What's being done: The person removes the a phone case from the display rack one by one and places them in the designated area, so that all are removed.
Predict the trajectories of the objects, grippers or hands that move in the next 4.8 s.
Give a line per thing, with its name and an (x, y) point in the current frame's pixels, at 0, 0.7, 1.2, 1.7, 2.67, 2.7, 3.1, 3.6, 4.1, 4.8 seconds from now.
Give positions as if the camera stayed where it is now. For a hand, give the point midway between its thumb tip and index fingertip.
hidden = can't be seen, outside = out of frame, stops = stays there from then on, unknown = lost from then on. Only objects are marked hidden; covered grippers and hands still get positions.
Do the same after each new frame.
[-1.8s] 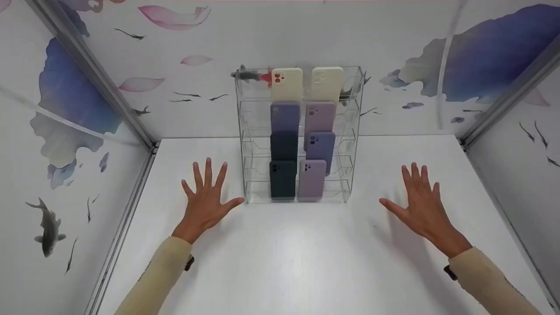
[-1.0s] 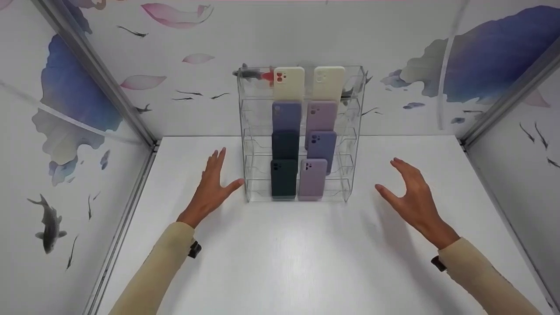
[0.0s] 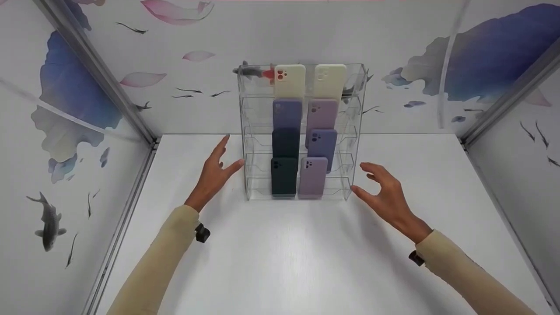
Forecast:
light mauve phone case: (312, 176) (312, 176) (312, 176) (312, 176) (312, 176) (312, 176) (313, 178) (315, 175) (315, 173) (298, 182)
left hand: (241, 149) (248, 144) (253, 148) stops
right hand: (359, 178) (343, 180) (335, 176) (333, 174) (328, 170) (328, 170) (328, 170) (329, 169) (331, 167) (314, 176)

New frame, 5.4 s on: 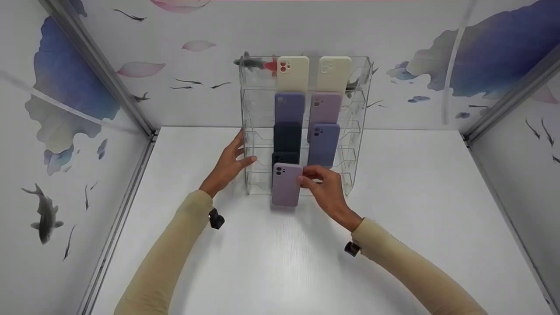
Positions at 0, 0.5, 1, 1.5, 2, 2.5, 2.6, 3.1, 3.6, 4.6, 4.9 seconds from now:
light mauve phone case: (286, 185) (276, 196) (266, 207) (258, 214) (254, 217) (250, 222) (249, 224) stops
right hand: (302, 177) (291, 184) (281, 193) (272, 200) (269, 203) (265, 206) (264, 207) (263, 210) (267, 205) (297, 186) (303, 180)

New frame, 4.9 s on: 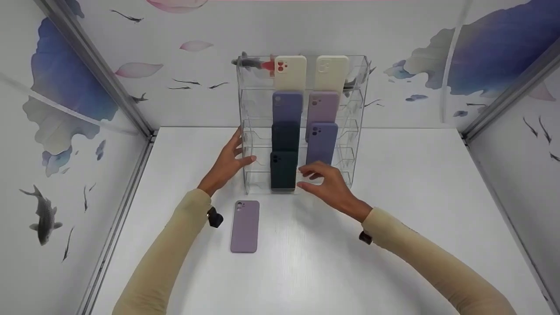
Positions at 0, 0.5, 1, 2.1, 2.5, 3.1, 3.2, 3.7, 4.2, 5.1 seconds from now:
dark green phone case: (283, 170) (283, 170) (283, 170) (282, 172) (286, 168) (289, 174) (288, 177) (287, 191) (283, 200) (274, 218)
right hand: (301, 179) (306, 169) (303, 164) (297, 163) (301, 159) (305, 164) (305, 167) (303, 180) (298, 188) (290, 203)

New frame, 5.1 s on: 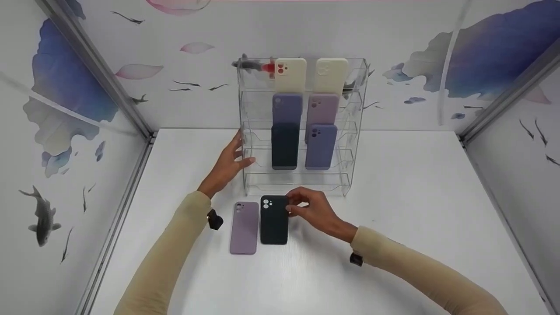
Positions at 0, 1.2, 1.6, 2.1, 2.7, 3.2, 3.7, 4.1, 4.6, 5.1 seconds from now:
right hand: (289, 204) (287, 208) (286, 208) (287, 209) (287, 205) (295, 193) (308, 177) (324, 163) (344, 147) (348, 140)

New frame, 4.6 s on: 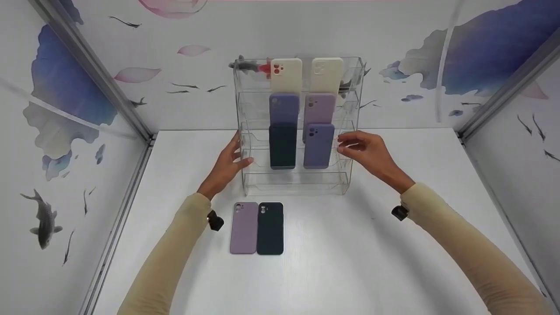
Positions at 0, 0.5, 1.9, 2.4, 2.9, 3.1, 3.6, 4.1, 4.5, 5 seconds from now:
blue-violet phone case: (318, 145) (318, 145) (318, 148) (323, 141) (328, 143) (329, 147) (324, 162) (320, 178) (317, 187) (310, 201)
right hand: (341, 145) (345, 139) (334, 138) (341, 133) (347, 135) (348, 138) (343, 154) (338, 169) (334, 177) (325, 189)

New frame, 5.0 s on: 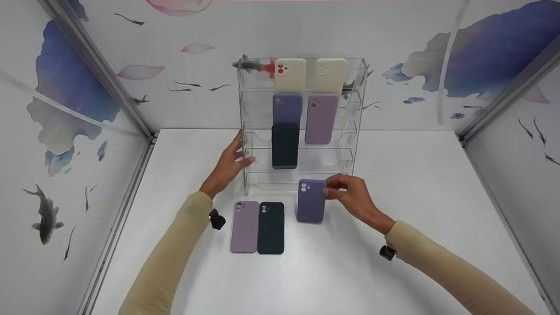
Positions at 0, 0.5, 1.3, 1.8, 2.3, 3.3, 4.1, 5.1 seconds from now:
blue-violet phone case: (312, 201) (304, 214) (300, 225) stops
right hand: (326, 189) (319, 198) (312, 206) (312, 208) (312, 207) (314, 193) (321, 165) (307, 139)

